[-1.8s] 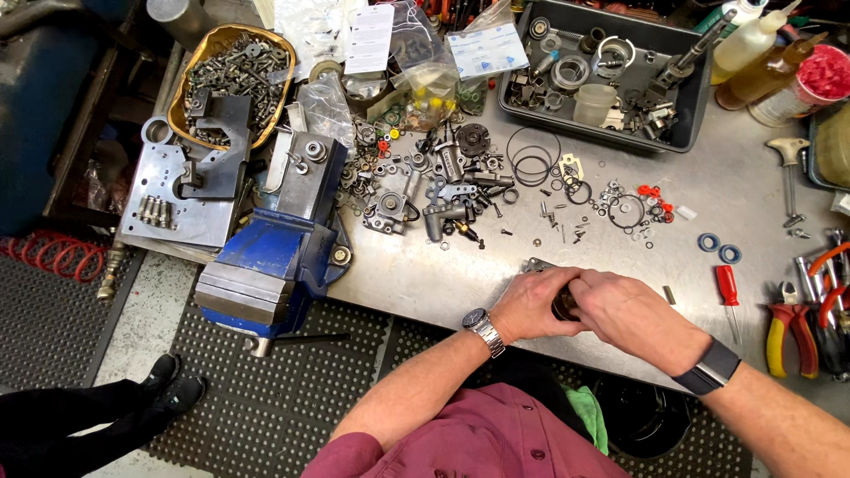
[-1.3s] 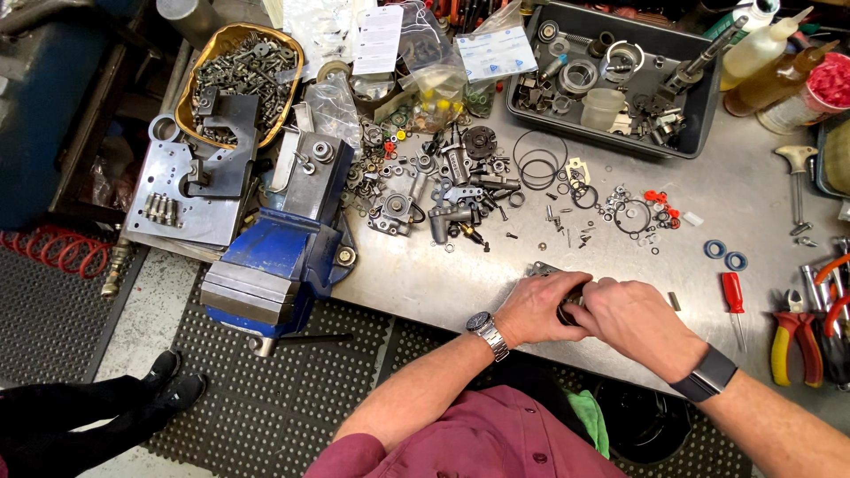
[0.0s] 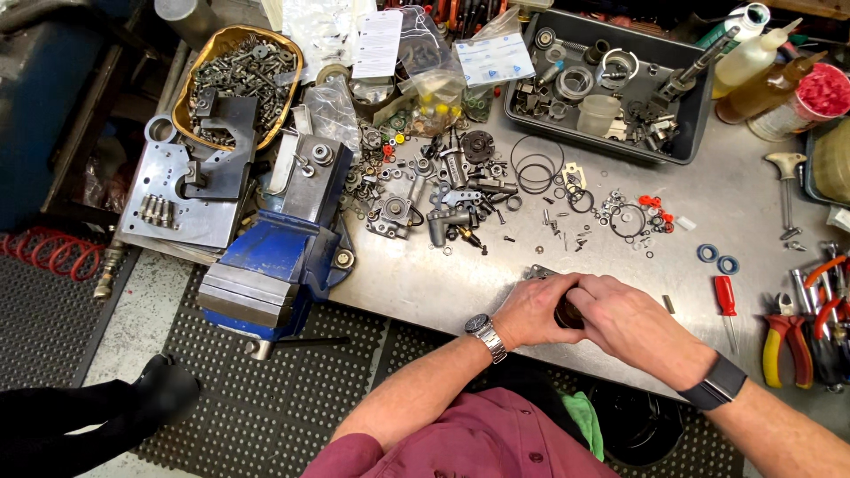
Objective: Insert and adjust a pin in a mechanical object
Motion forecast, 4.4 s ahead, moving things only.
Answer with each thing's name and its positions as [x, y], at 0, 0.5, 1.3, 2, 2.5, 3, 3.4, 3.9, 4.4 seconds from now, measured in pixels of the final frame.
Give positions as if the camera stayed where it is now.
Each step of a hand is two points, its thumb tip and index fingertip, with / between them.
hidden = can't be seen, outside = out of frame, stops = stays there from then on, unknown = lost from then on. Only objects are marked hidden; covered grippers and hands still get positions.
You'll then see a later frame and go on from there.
right hand: [574, 318]/[587, 310] [563, 311]/[591, 309] [572, 314]/[574, 308] [576, 323]/[579, 314] [582, 323]/[566, 304] [570, 313]/[583, 296] [564, 311]/[587, 306] [575, 323]/[582, 309] [564, 316]/[595, 314]

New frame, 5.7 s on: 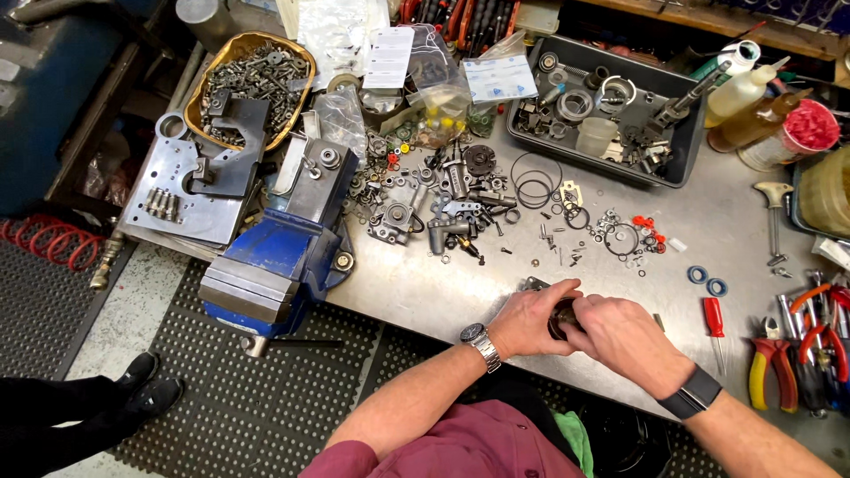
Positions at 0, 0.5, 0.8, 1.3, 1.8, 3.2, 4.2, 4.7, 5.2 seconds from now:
right hand: [562, 327]/[589, 319] [569, 321]/[589, 320] [570, 325]/[590, 320] [576, 328]/[586, 315] [588, 328]/[585, 319] [575, 327]/[588, 318] stops

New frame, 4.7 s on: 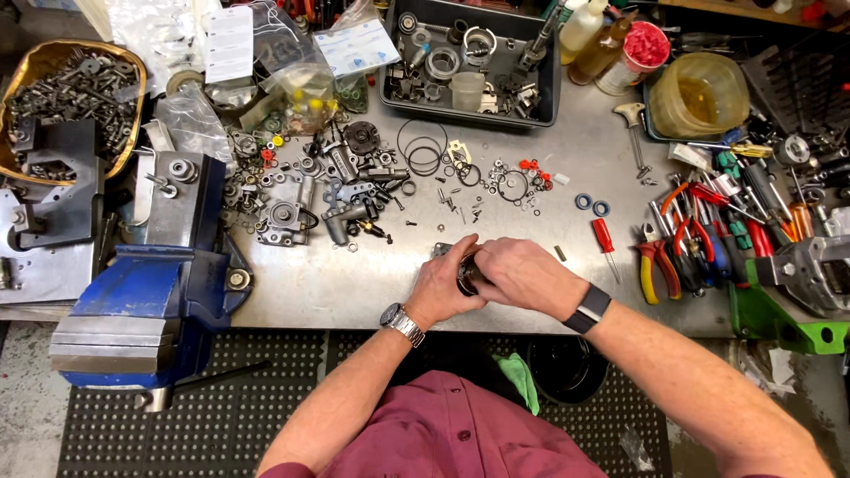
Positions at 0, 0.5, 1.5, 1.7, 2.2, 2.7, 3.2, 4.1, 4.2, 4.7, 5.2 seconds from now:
green cloth rag: [519, 378] [519, 378] [519, 378] [519, 378] [527, 382] [530, 395] [538, 473] outside outside [497, 423] [547, 348]
left hand: [483, 296]/[477, 237] [485, 298]/[475, 237] [482, 297]/[477, 238] [485, 296]/[477, 236] [365, 283]/[434, 247] [504, 377]/[485, 356] [549, 447]/[531, 452] outside outside [418, 409]/[420, 388] [489, 296]/[474, 227]
right hand: [474, 283]/[491, 269] [480, 285]/[488, 271] [471, 282]/[490, 269] [475, 285]/[489, 272] [519, 370]/[539, 369] [526, 399]/[520, 395] [546, 452]/[533, 413] outside/[473, 471] outside [510, 428]/[533, 432] [490, 289]/[490, 263]

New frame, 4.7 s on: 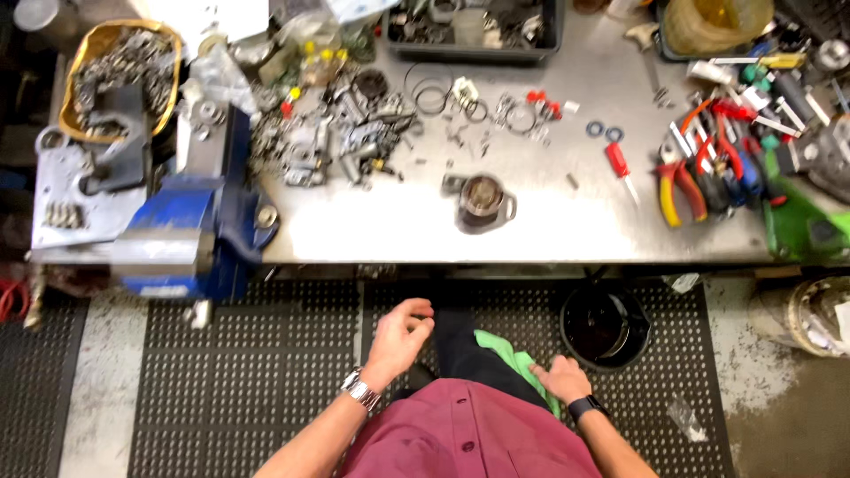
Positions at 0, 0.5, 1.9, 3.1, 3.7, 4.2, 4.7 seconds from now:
green cloth rag: [518, 364] [557, 273] stops
left hand: [428, 322]/[431, 307] [489, 211]/[470, 143] [486, 194]/[474, 147] [484, 183]/[484, 137] [497, 204]/[480, 142] [495, 205]/[474, 146] [494, 206]/[474, 146]
right hand: [530, 364]/[555, 371] [489, 201]/[488, 179] [486, 179]/[507, 177] [499, 179]/[497, 166] [494, 186]/[504, 171] stops

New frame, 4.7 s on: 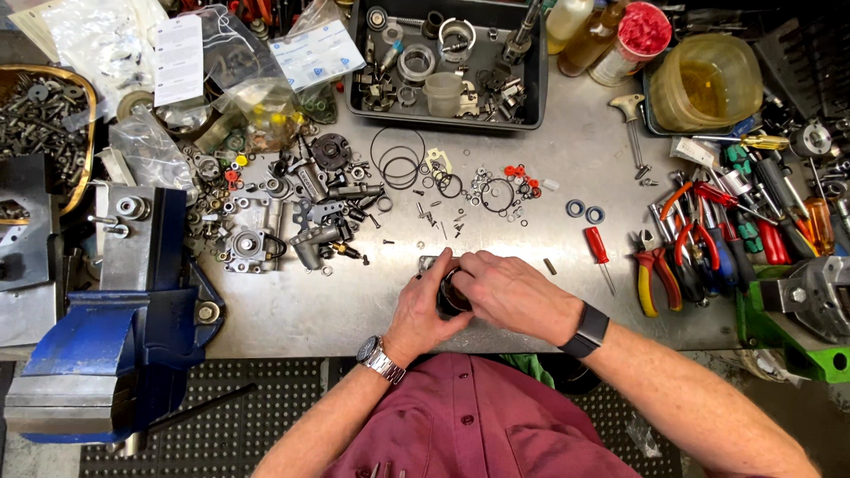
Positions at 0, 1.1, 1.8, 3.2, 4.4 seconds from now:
left hand: [469, 314]/[447, 250] [470, 315]/[447, 251] [469, 310]/[445, 248] [458, 296]/[459, 256] [458, 293]/[466, 259]
right hand: [470, 302]/[474, 290] [465, 305]/[478, 290] [454, 302]/[484, 289] [487, 292]/[472, 262] [485, 292]/[475, 266]

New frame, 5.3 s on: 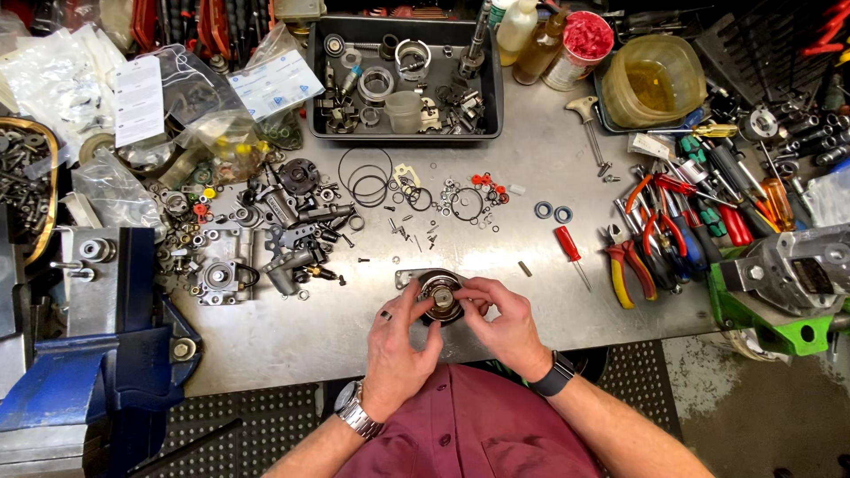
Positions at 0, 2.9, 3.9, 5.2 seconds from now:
green cloth rag: [505, 369] [505, 369] [486, 417] [530, 404]
left hand: [437, 324]/[414, 280] [425, 374]/[421, 331] outside [422, 332]/[425, 308]
right hand: [465, 303]/[464, 285] [624, 345]/[629, 332] [492, 443]/[487, 443] [478, 308]/[471, 289]

